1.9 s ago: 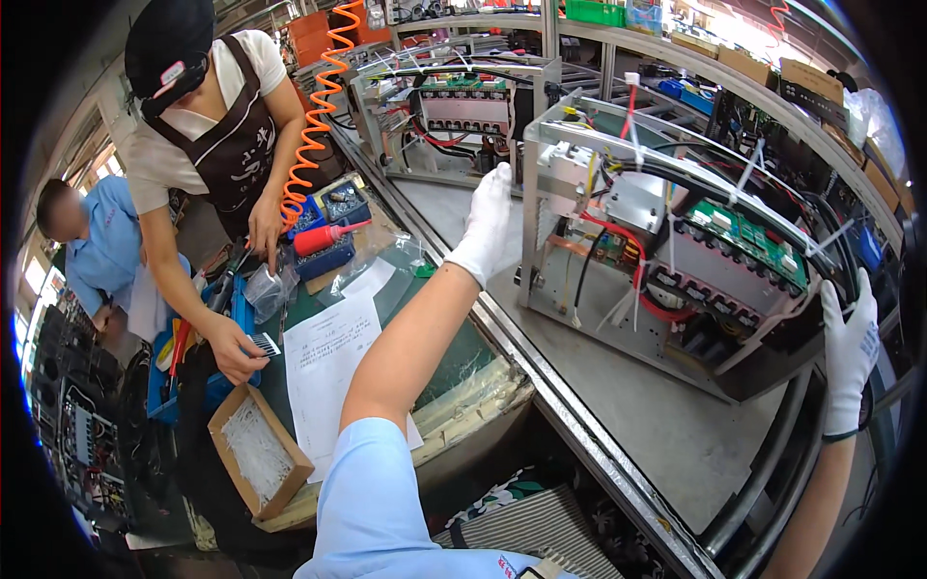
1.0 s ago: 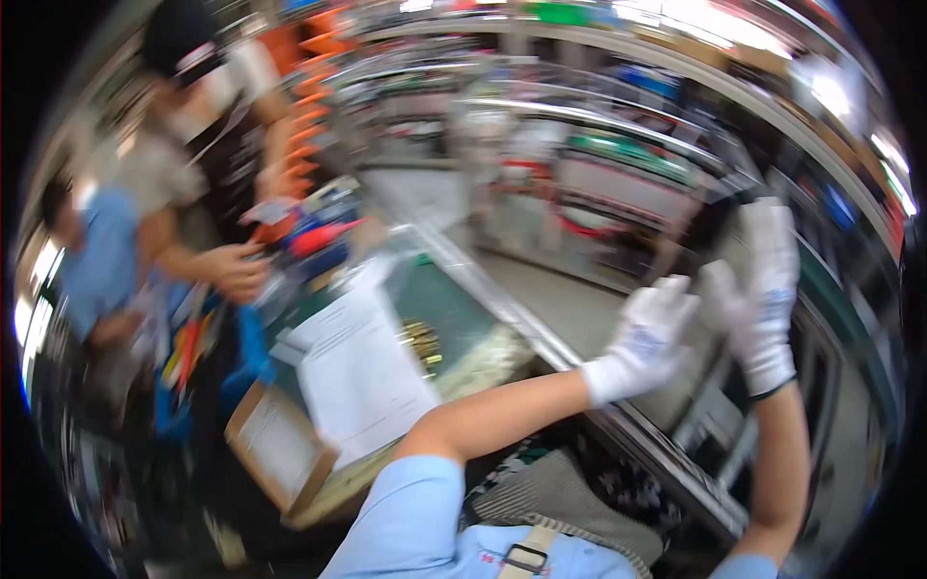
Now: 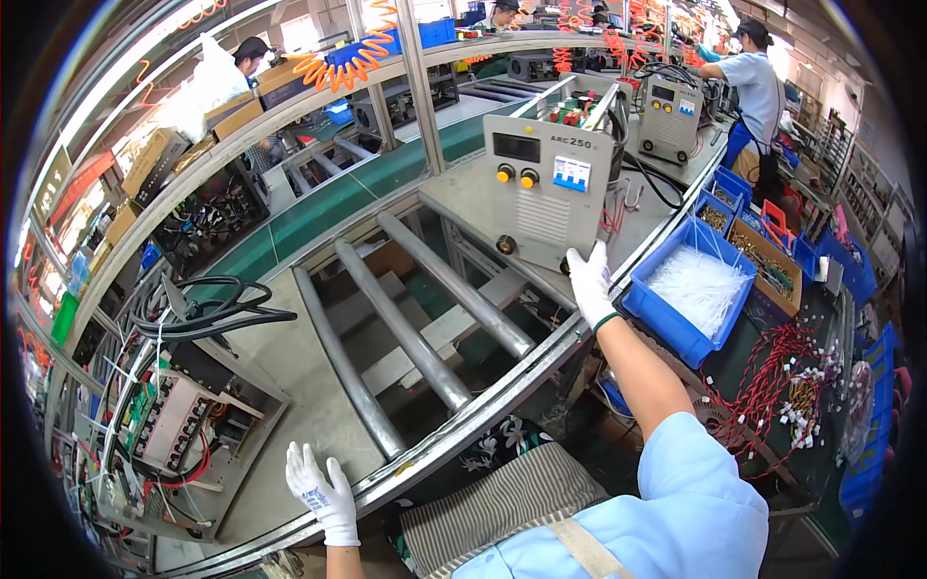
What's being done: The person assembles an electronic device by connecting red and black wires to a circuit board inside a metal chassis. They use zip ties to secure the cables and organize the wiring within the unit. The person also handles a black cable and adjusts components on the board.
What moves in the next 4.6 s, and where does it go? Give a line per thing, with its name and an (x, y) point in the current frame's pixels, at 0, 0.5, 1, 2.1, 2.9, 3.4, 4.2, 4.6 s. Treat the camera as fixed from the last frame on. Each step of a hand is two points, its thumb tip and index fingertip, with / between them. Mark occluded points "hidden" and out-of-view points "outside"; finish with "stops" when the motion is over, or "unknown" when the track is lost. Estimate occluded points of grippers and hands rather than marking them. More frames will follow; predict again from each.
open welder chassis with ARC250 panel: (558, 174) (495, 206) (420, 234) (380, 279) stops
black power cable: (659, 185) (659, 185) (659, 185) (659, 185) (602, 282) (615, 492) (464, 554) outside
left hand: (327, 465)/(305, 447) (325, 462)/(304, 445) (360, 328)/(278, 288) (324, 387)/(253, 349) (292, 436)/(229, 416) (545, 457)/(564, 416) outside unknown
right hand: (570, 251)/(585, 244) (489, 323)/(511, 294) (445, 413)/(442, 366) (520, 218)/(512, 206) (548, 290)/(553, 276) (565, 551)/(559, 558) (511, 533)/(488, 511) (541, 372)/(523, 347)

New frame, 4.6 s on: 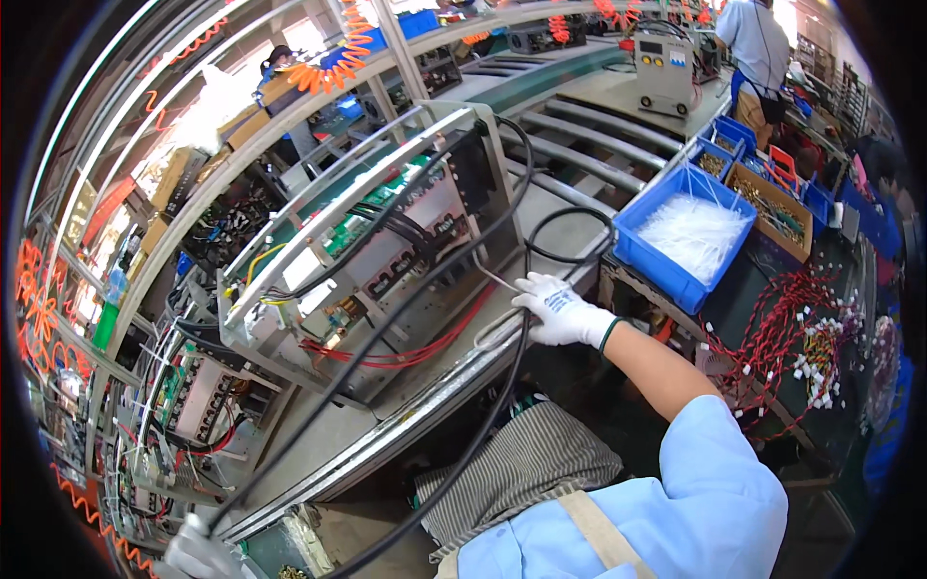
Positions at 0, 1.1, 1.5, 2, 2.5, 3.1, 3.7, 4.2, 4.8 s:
black power cable: (420, 492) (507, 380) (581, 349) (587, 194) (570, 398) (568, 296) (560, 390) (572, 390) (577, 409)
left hand: (163, 567)/outside (631, 493)/(605, 488) (605, 356)/(649, 326) (512, 121)/(511, 150) (599, 414)/(578, 381) (552, 321)/(548, 296) (555, 414)/(566, 384) (552, 419)/(560, 398) (557, 425)/(578, 401)
right hand: (535, 325)/(517, 302) (660, 464)/(645, 447) (648, 493)/(641, 504) (639, 449)/(638, 463) (606, 428)/(604, 428) (561, 451)/(558, 433) (589, 406)/(594, 344) (735, 201)/(742, 207) (749, 172)/(744, 172)

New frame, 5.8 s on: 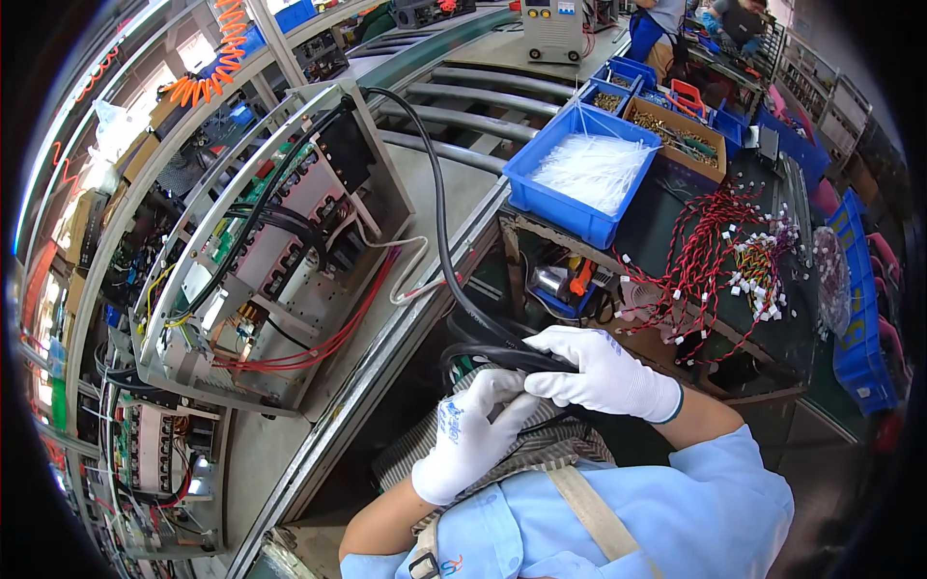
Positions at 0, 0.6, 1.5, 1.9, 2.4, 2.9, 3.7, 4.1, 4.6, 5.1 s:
black power cable: (500, 355) (531, 331) (526, 325) (515, 326) (514, 327) (500, 339) (557, 304) (648, 187) (257, 21) (410, 83)
white zip tie: hidden (560, 332) (547, 337) (538, 339) (536, 338) (528, 322) (514, 260) (641, 198) hidden hidden
left hand: (532, 401)/(518, 383) (545, 359)/(546, 368) (538, 355)/(533, 372) (532, 356)/(525, 375) (528, 357)/(525, 374) (524, 349)/(515, 333) (525, 297)/(507, 270) (544, 357)/(508, 274) (352, 448)/(331, 432) (264, 403)/(226, 392)
right hand: (531, 380)/(517, 349) (566, 377)/(542, 305) (551, 370)/(532, 302) (543, 371)/(525, 306) (542, 371)/(522, 306) (526, 380)/(512, 347) (617, 377)/(600, 339) (678, 35)/(618, 17) (287, 12)/(296, 17) (387, 92)/(387, 58)

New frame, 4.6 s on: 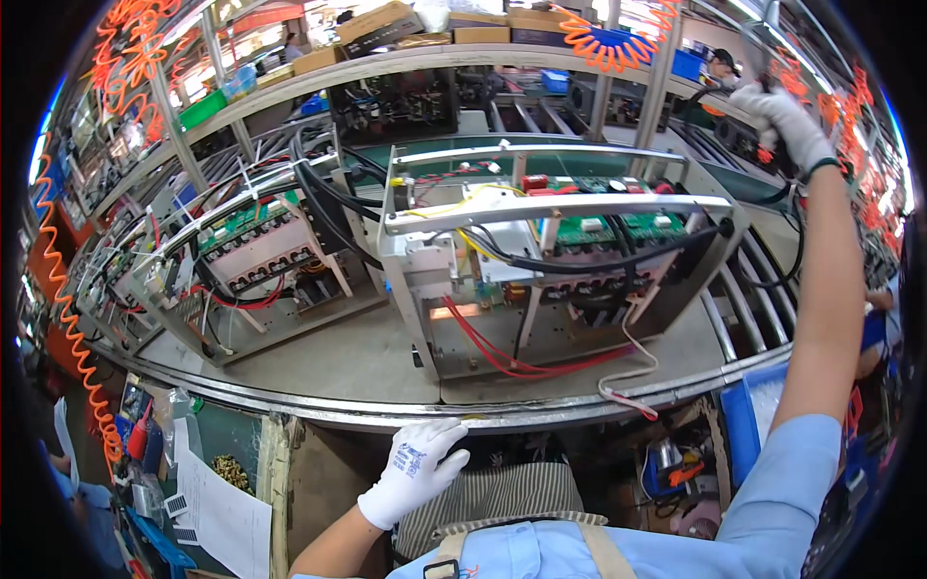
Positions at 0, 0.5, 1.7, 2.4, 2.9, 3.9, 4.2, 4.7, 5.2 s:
black power cable: (753, 109) (774, 274) (774, 274) (774, 274) (774, 274) hidden hidden hidden hidden
bundle of red wires: (521, 369) (521, 369) (521, 369) (521, 369) (458, 399) (538, 386) (521, 421) (482, 357) (463, 382)
left hand: (462, 457)/(460, 430) (431, 356)/(405, 310) (449, 350)/(415, 322) (456, 325)/(424, 308) (508, 435)/(532, 440) (627, 462)/(628, 432) (641, 438)/(644, 428) (616, 349)/(619, 334) (574, 354)/(575, 338)
right hand: (739, 101)/(736, 109) (737, 238)/(752, 210) (690, 311)/(694, 301) (608, 362)/(643, 325) (494, 388)/(521, 332) (665, 443)/(653, 449) (659, 400)/(657, 381) (627, 355)/(633, 347) (623, 353)/(632, 343)

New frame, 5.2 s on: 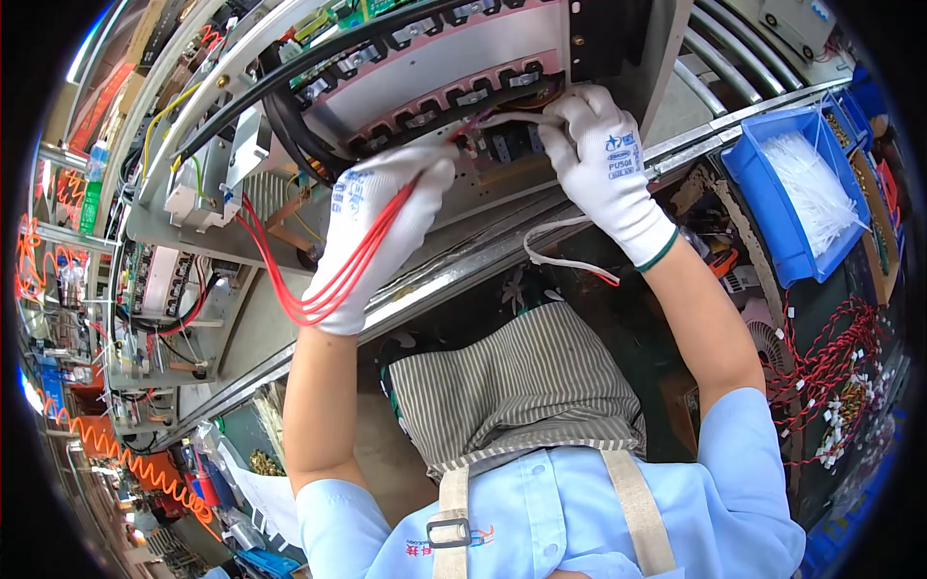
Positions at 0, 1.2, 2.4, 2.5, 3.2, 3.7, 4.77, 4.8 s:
bundle of red wires: (355, 268) (377, 294) (358, 296) (369, 278) (405, 255) (382, 239) (391, 256) (393, 260)
left hand: (443, 168)/(445, 147) (441, 183)/(440, 167) (477, 212)/(487, 195) (503, 212)/(507, 177) (538, 181)/(541, 168) (511, 175)/(518, 159) (459, 120)/(440, 95) (459, 121)/(440, 97)
right hand: (544, 137)/(550, 118) (516, 169)/(507, 143) (504, 220)/(495, 192) (508, 218)/(505, 200) (555, 186)/(545, 179) (519, 175)/(520, 210) (622, 70)/(639, 48) (625, 71)/(637, 57)

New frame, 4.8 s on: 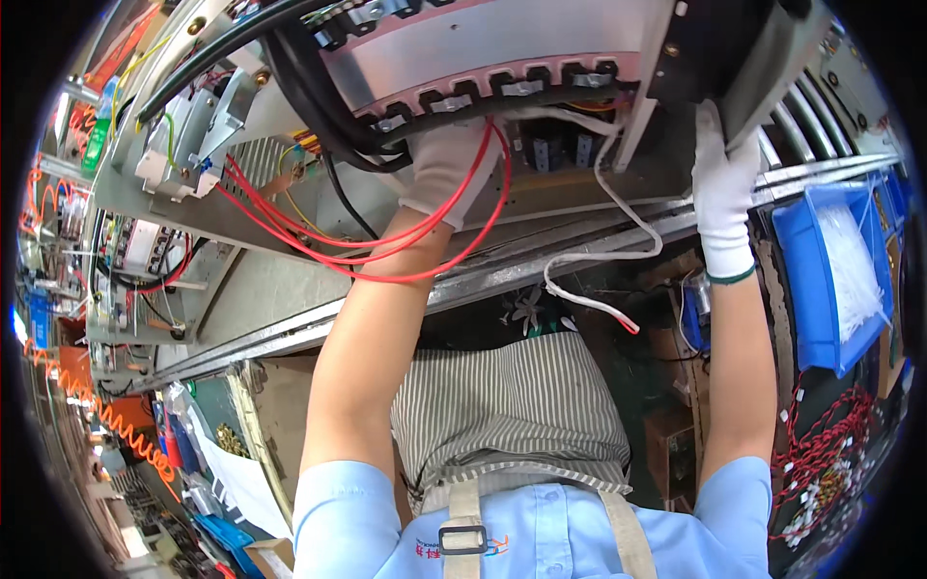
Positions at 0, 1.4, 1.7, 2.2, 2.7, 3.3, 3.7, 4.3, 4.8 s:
bundle of red wires: (394, 258) (386, 239) (388, 241) (393, 232) (366, 238) (376, 247) (386, 288) (406, 229) (408, 216)
left hand: (495, 113)/(478, 81) (485, 81)/(480, 70) (487, 85)/(473, 71) (493, 96)/(484, 73) (460, 125)/(513, 134) (507, 178)/(524, 151) (531, 150)/(527, 135) (505, 88)/(494, 59) (507, 96)/(497, 65)
right hand: (699, 99)/(712, 86) (700, 104)/(698, 95) (702, 105)/(701, 98) (689, 117)/(699, 97) (537, 204)/(537, 182) (567, 163)/(550, 188) (595, 165)/(577, 174) (678, 141)/(705, 122) (677, 145)/(697, 127)

